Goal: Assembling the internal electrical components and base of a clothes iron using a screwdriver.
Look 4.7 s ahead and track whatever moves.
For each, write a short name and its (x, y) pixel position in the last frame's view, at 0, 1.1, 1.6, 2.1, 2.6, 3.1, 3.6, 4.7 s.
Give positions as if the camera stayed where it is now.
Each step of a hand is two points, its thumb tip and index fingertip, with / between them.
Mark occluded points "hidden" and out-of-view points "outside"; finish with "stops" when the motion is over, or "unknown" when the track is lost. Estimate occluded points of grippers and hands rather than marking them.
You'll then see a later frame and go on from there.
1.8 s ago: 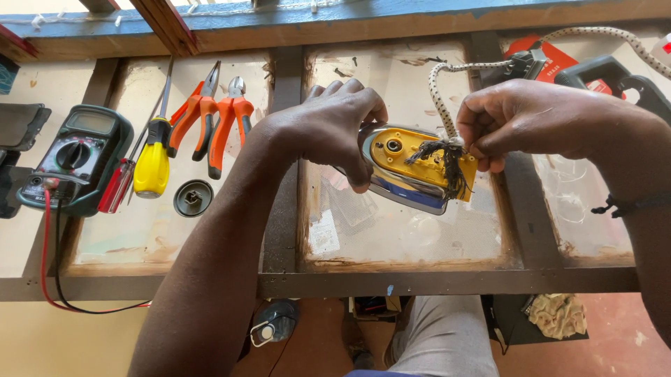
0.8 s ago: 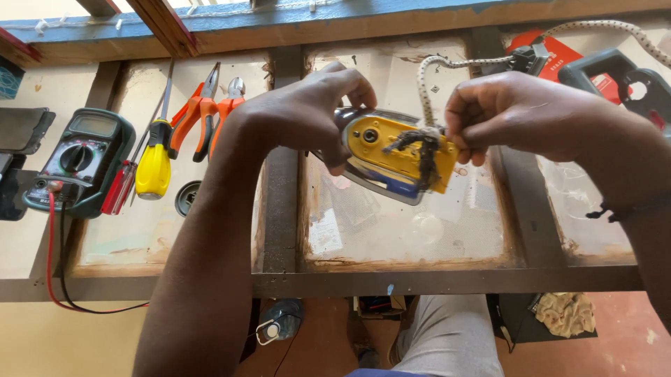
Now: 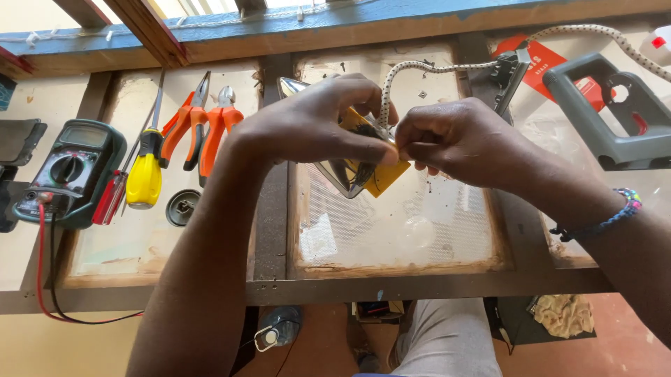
left hand: (390, 152)/(382, 129) (385, 121)/(388, 118) (381, 117)/(383, 114) (383, 115)/(384, 116) (387, 114)/(389, 111) (394, 99)/(390, 79) (411, 103)/(413, 94) (313, 16)/(309, 27)
right hand: (405, 152)/(402, 155) (391, 143)/(389, 143) (390, 147)/(389, 141) (397, 146)/(391, 146) (398, 151)/(392, 149) (419, 120)/(412, 110) (422, 111)/(418, 102) (419, 109)/(426, 96)

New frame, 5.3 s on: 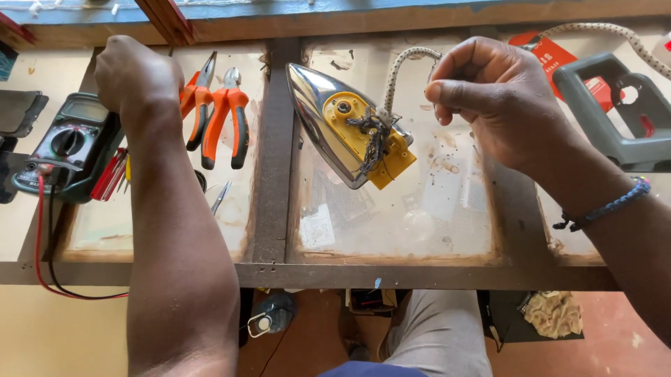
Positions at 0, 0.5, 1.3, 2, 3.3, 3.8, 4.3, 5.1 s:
yellow and black screwdriver: (130, 162) (150, 56) (374, 153) (389, 122) (397, 99) (410, 70) (418, 62) (429, 65)
left hand: (158, 78)/(140, 67) (154, 77)/(130, 64) (436, 77)/(443, 67) (351, 11)/(355, 19) outside/(281, 5) outside (377, 56)/(399, 39) (282, 14)/(301, 20)
right hand: (431, 94)/(439, 81) (434, 89)/(443, 77) (447, 80)/(452, 67) (405, 147)/(399, 114) (411, 130)/(393, 107) (429, 90)/(417, 60) (409, 85)/(425, 102) (430, 95)/(440, 97)

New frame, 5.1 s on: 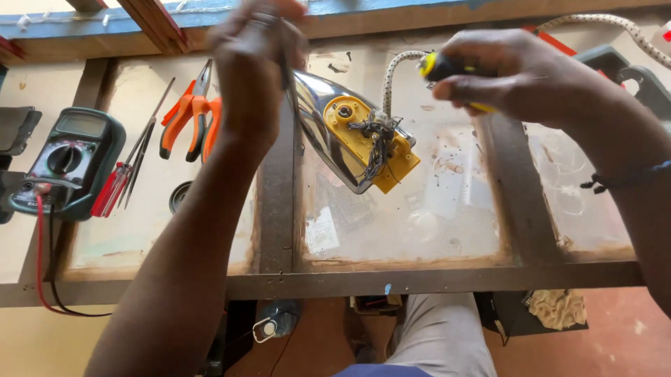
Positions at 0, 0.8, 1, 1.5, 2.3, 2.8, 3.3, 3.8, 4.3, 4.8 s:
yellow and black screwdriver: (438, 67) (454, 68) (452, 67) (446, 73) (469, 63) (453, 76) (466, 78) (470, 73) (470, 79) (467, 84)
left hand: (285, 21)/(305, 26) (333, 70)/(363, 57) (353, 69)/(363, 56) (361, 74)/(365, 67) (338, 52)/(339, 57) (374, 70)/(373, 70) (317, 94)/(331, 46) (320, 62)/(335, 41) (329, 71)/(342, 56) (331, 81)/(339, 57)
right hand: (439, 97)/(447, 98) (446, 89)/(449, 69) (448, 87)/(454, 68) (435, 92)/(447, 71) (464, 81)/(462, 70) (452, 100)/(448, 84) (457, 109)/(469, 78) (462, 100)/(471, 78) (463, 105)/(472, 87) (457, 108)/(469, 86)

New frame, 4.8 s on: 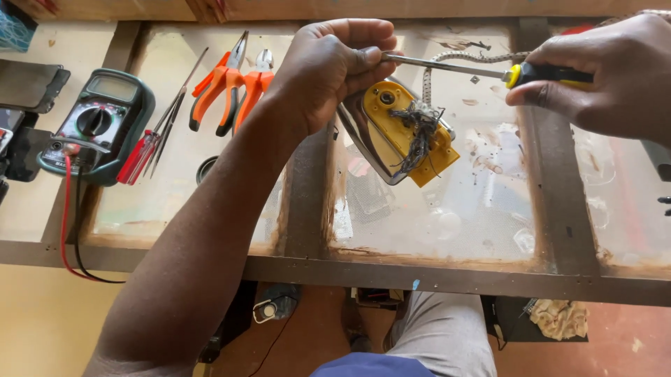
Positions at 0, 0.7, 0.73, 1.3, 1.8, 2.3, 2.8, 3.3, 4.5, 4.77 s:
clothes iron base with yellow plate and cord: (396, 121) (396, 121) (396, 121) (396, 121) (396, 121) (396, 121) (396, 121) (396, 121) (356, 97) (359, 97)
yellow and black screwdriver: (522, 75) (530, 73) (530, 73) (526, 77) (525, 79) (523, 77) (525, 75) (604, 37) (541, 126) (534, 136)
small metal screw: (382, 57) (389, 54) (389, 54) (386, 57) (386, 53) (385, 53) (373, 51) outside (406, 83) (399, 92)
left hand: (379, 58)/(390, 33) (385, 40)/(391, 39) (384, 36)/(390, 36) (387, 39)/(389, 31) (386, 37)/(387, 25) (388, 39)/(388, 27) (382, 14)/(388, 31) (431, 84)/(433, 65) (377, 86)/(389, 81) (377, 85)/(389, 81)
right hand: (508, 100)/(522, 78) (514, 93)/(528, 74) (514, 93)/(528, 74) (512, 98)/(522, 77) (512, 100)/(518, 79) (507, 96)/(520, 73) (511, 96)/(520, 75) (589, 65)/(597, 46) (543, 143)/(551, 139) (533, 154)/(545, 151)

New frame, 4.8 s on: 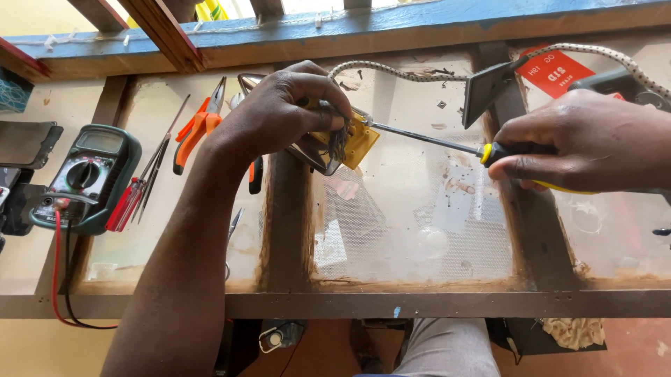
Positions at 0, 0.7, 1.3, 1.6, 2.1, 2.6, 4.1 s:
clothes iron base with yellow plate and cord: (323, 134) (321, 136) (322, 133) (322, 133) (325, 133) (315, 122) (310, 117)
left hand: (338, 122)/(349, 117) (343, 122)/(350, 117) (344, 118)/(351, 116) (343, 119)/(351, 116) (358, 117)/(364, 118) (370, 127)/(378, 118) (376, 118)/(382, 112)
right hand: (497, 173)/(510, 169) (492, 180)/(524, 171) (492, 178)/(523, 175) (490, 177)/(518, 175) (486, 164)/(506, 179) (493, 183)/(489, 160) (500, 182)/(483, 166)

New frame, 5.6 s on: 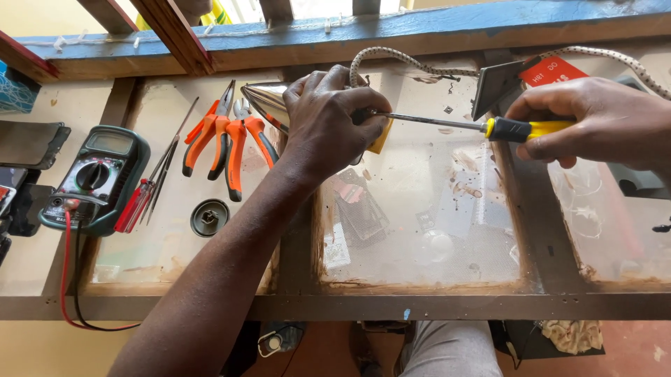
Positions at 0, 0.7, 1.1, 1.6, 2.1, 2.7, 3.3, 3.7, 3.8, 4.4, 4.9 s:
clothes iron base with yellow plate and cord: (323, 119) (323, 121) (323, 121) (340, 130) (345, 131) (350, 133) (351, 131) (373, 139) (385, 144) (391, 150) (394, 147)
yellow and black screwdriver: (503, 130) (503, 133) (500, 126) (505, 132) (503, 151) (509, 147) (510, 170) (506, 178) stops
left hand: (385, 118)/(388, 113) (384, 119)/(387, 113) (383, 119)/(387, 114) (374, 122)/(375, 119) (361, 121)/(369, 117) (361, 120)/(371, 119) (357, 114)/(370, 120) (383, 126)/(395, 134) (394, 133)/(405, 139) (401, 150)/(411, 149) (400, 148)/(413, 147)
right hand: (517, 154)/(505, 145) (508, 164)/(515, 148) (500, 147)/(506, 135) (506, 155)/(510, 141) (505, 167)/(514, 176) (516, 163)/(516, 161) (518, 190)/(526, 174) (460, 158)/(461, 145) (447, 154)/(446, 141) (426, 155)/(425, 151) (422, 151)/(431, 149)

